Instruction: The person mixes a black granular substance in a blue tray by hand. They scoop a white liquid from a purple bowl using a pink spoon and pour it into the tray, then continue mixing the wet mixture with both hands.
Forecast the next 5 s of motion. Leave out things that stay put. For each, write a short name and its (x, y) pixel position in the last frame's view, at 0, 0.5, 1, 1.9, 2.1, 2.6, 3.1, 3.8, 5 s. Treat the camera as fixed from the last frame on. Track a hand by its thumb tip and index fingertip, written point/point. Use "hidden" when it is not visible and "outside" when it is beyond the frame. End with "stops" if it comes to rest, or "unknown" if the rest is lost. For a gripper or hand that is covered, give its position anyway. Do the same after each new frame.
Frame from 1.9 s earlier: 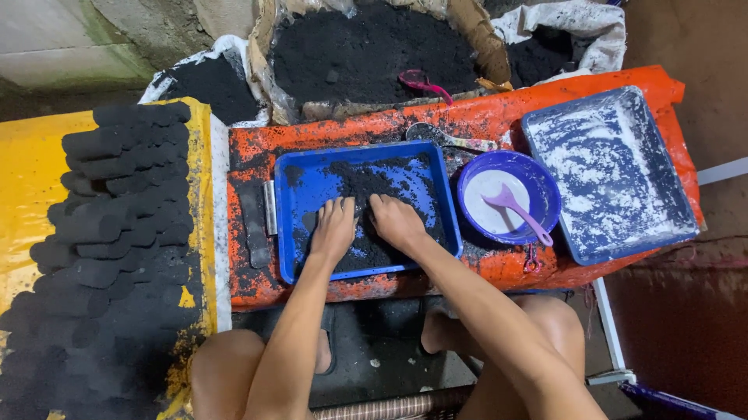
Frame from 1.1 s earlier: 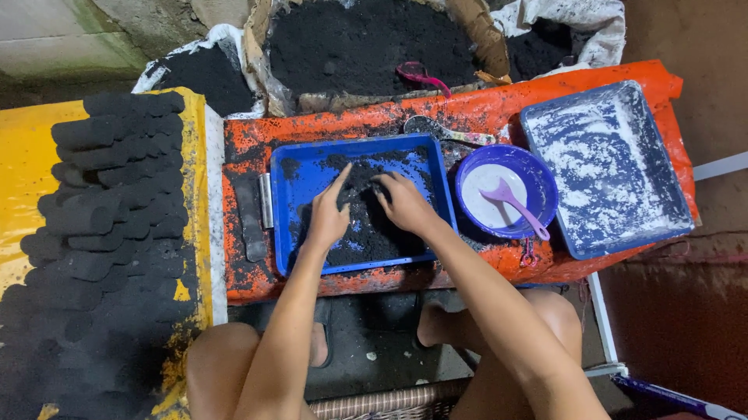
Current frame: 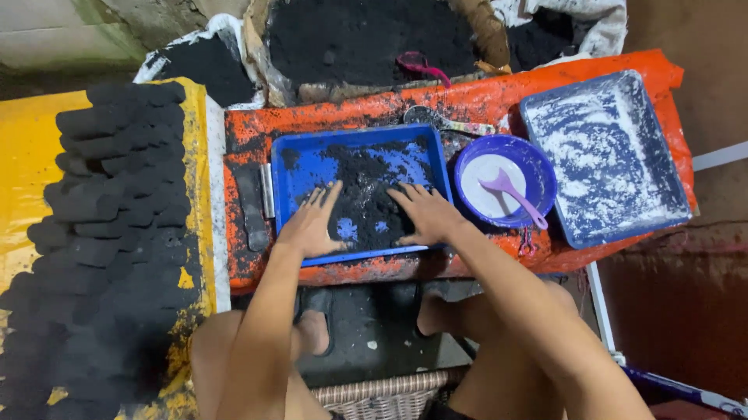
left hand: (349, 247)/(341, 183) (351, 217)/(357, 185) (352, 205)/(352, 185) (354, 206)/(358, 181) (352, 203)/(353, 180) (354, 201)/(351, 186) (354, 189)/(350, 184) (336, 180)/(339, 173) (354, 213)/(361, 167)
right hand: (399, 242)/(388, 192) (389, 219)/(382, 199) (371, 198)/(380, 188) (382, 184)/(384, 166) (377, 175)/(382, 165) (380, 183)/(381, 176) (377, 176)/(388, 184) (383, 181)/(389, 175) (373, 216)/(366, 176)

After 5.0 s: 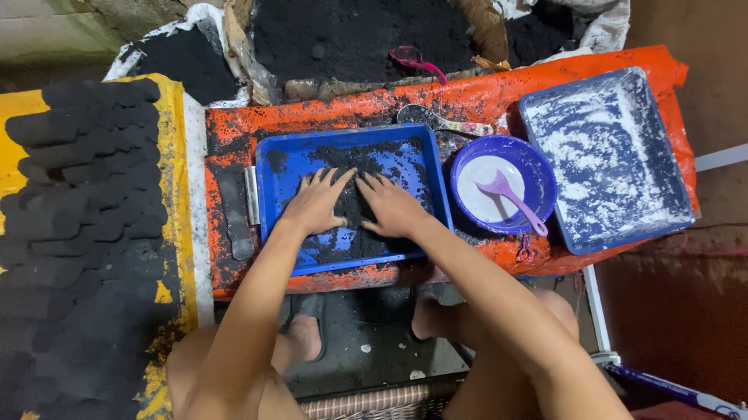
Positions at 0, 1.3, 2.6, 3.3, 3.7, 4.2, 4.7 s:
left hand: (345, 220)/(353, 171) (328, 206)/(303, 183) (365, 227)/(318, 202) (367, 232)/(352, 189) (356, 219)/(351, 188) (355, 208)/(341, 187) (348, 187)/(357, 167)
right hand: (364, 224)/(358, 181) (377, 195)/(389, 178) (380, 210)/(381, 181) (383, 214)/(377, 188) (384, 205)/(383, 191) (381, 202)/(392, 189) (388, 196)/(387, 177)

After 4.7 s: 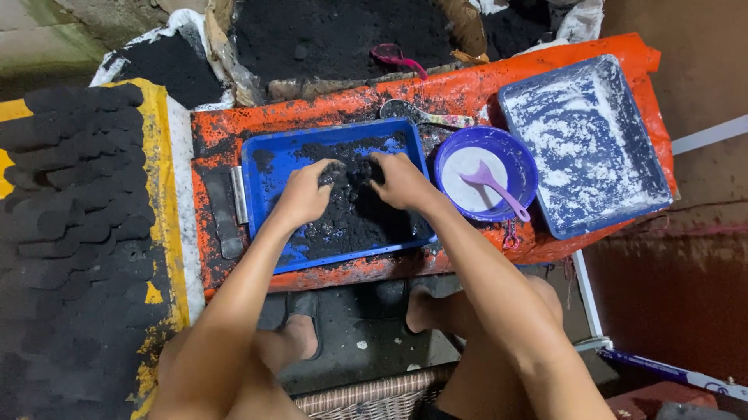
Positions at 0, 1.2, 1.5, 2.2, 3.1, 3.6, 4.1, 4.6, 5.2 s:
left hand: (331, 181)/(340, 161) (326, 198)/(329, 188) (319, 201)/(314, 176) (326, 226)/(328, 184) (322, 199)/(327, 184) (336, 225)/(327, 186) (335, 223)/(310, 179) (347, 217)/(332, 171) (361, 212)/(331, 174)
right hand: (371, 187)/(370, 169) (374, 189)/(375, 168) (382, 188)/(379, 169) (388, 218)/(387, 194) (353, 207)/(357, 179) (366, 194)/(374, 186) (358, 190)/(360, 171) (348, 207)/(344, 169) (379, 154)/(378, 150)

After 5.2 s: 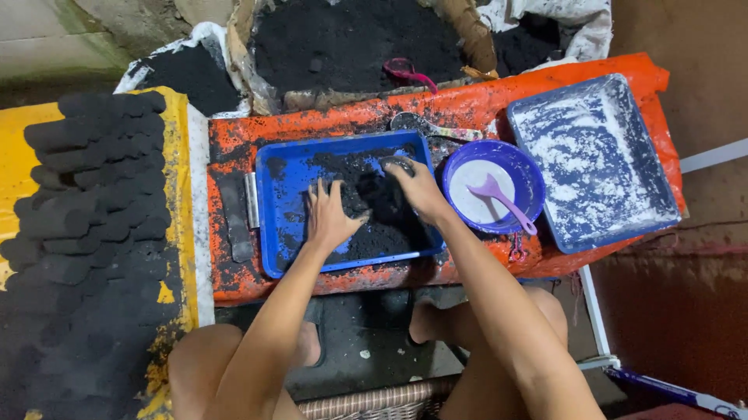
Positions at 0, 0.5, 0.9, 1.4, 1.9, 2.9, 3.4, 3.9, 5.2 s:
wet black granular mixture: (372, 196) (380, 191) (382, 189) (381, 189) (387, 181) (402, 175) (392, 171) (388, 175) (396, 164)
left hand: (369, 219)/(341, 182) (361, 208)/(358, 183) (355, 201)/(347, 187) (332, 180)/(341, 181) (367, 194)/(359, 188) (371, 234)/(371, 204) (362, 187)/(367, 183) (382, 208)/(380, 201) (356, 222)/(357, 201)
right hand: (389, 163)/(388, 160) (375, 176)/(376, 172) (384, 156)/(388, 158) (377, 180)/(384, 169) (384, 159)/(388, 161) (398, 136)/(397, 129) (408, 132)/(389, 141) (390, 142)/(393, 141) (406, 124)/(389, 132)

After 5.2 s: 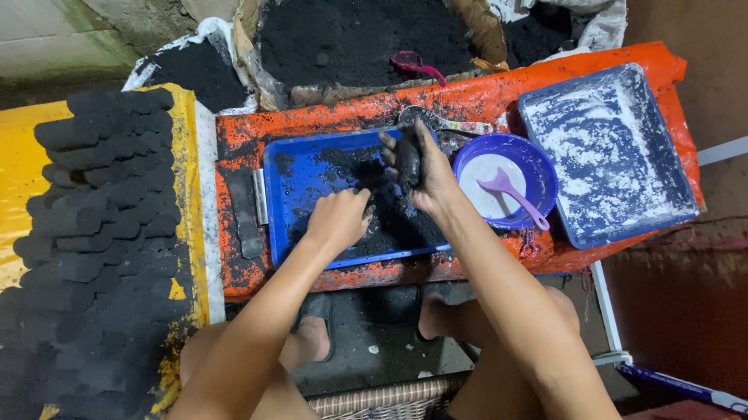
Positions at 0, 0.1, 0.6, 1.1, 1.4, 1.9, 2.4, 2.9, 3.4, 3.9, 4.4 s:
wet black granular mixture: (407, 160) (407, 160) (394, 146) (408, 161) (420, 142) (398, 143) (395, 142) (383, 141) (374, 145) (380, 139) (410, 142)
left hand: (365, 219)/(366, 197) (365, 219)/(366, 197) (352, 217)/(361, 199) (376, 242)/(372, 200) (378, 240)/(376, 198) (376, 240)/(375, 198) (377, 239)/(376, 198) (376, 238)/(375, 198) (377, 238)/(375, 197) (377, 238)/(375, 197) (387, 230)/(370, 198)
right hand: (417, 119)/(400, 128) (416, 115)/(394, 120) (389, 126)/(386, 124) (401, 127)/(403, 127) (401, 128)/(405, 139) (388, 150)/(401, 126) (395, 150)/(403, 124) (409, 128)/(400, 122) (431, 127)/(405, 111) (440, 123)/(409, 107) (431, 120)/(412, 121)

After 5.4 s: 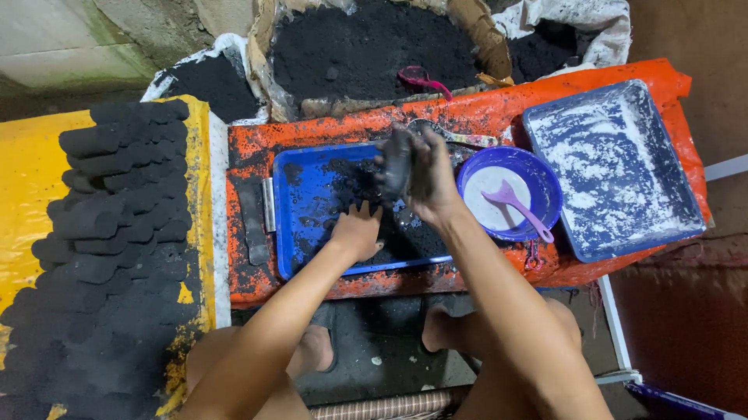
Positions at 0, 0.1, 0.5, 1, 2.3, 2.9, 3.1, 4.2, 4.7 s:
wet black granular mixture: (396, 163) (385, 167) (385, 164) (390, 159) (394, 202) (388, 189) (381, 196) (380, 204) (383, 198)
left hand: (383, 244)/(378, 211) (389, 243)/(373, 227) (386, 245)/(371, 227) (383, 246)/(381, 210) (378, 239)/(379, 204) (362, 211)/(362, 184) (344, 228)/(345, 205) (359, 252)/(358, 219) (357, 234)/(370, 207)
right hand: (428, 125)/(395, 126) (431, 125)/(391, 123) (432, 120)/(388, 112) (399, 134)/(401, 118) (408, 207)/(407, 170) (405, 170)/(403, 154) (401, 173)/(400, 162) (391, 202)/(392, 179) (390, 168)/(389, 164)

